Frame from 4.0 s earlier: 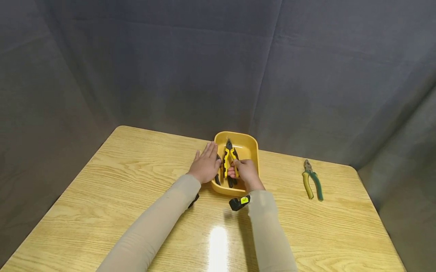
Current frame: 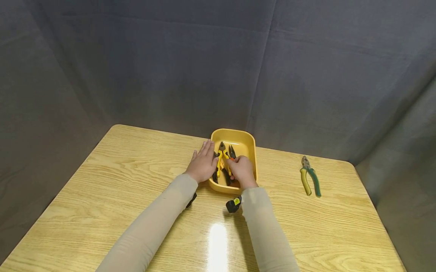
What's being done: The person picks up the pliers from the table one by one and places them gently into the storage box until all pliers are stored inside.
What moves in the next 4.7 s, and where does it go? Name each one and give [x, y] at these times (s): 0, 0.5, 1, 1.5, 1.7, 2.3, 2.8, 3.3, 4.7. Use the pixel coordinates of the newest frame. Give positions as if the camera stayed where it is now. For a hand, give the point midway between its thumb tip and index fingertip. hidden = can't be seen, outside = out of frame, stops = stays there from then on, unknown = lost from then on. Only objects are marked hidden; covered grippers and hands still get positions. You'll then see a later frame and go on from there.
right hand: [230, 162] [230, 162] [231, 162] [232, 162] [232, 161] [231, 159] [229, 158] [229, 155] [243, 152]

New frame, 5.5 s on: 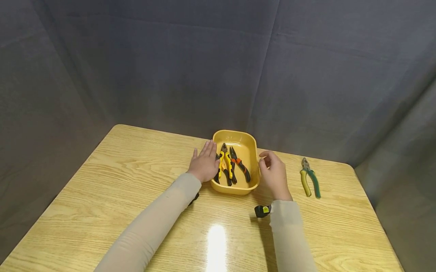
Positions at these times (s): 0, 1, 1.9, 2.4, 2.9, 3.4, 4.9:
right hand: [260, 157] [273, 161] [287, 165] [296, 169] [302, 172] [306, 175] [309, 176]

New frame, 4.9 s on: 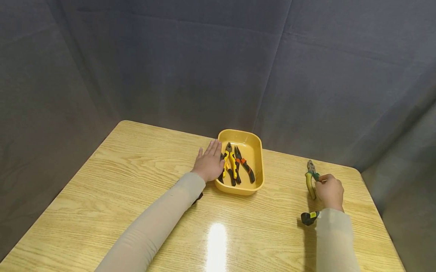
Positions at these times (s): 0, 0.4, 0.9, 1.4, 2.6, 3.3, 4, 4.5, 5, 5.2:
green and yellow pliers: [313, 177] [313, 177] [313, 177] [312, 178] [314, 179] [316, 181] [318, 182] stops

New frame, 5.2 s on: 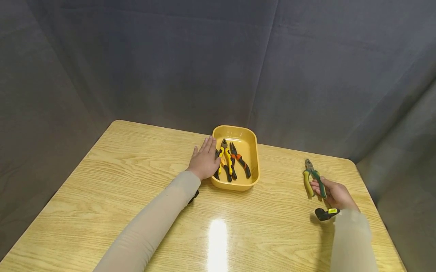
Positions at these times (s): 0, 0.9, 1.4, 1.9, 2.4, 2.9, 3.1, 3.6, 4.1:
green and yellow pliers: [312, 176] [311, 176] [311, 176] [310, 177] [311, 176] [309, 174] [307, 173] [303, 170] [300, 166]
right hand: [312, 176] [312, 177] [312, 177] [311, 177] [310, 177] [308, 175] [306, 174] [302, 170] [298, 167]

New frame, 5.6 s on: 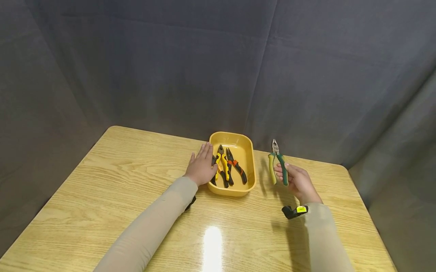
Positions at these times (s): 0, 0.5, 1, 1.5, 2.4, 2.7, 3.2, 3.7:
green and yellow pliers: [277, 159] [271, 157] [266, 155] [261, 154] [253, 150] [249, 149] [244, 150] [242, 150]
right hand: [276, 162] [271, 160] [267, 159] [263, 156] [254, 153] [252, 153] [247, 153] [246, 154]

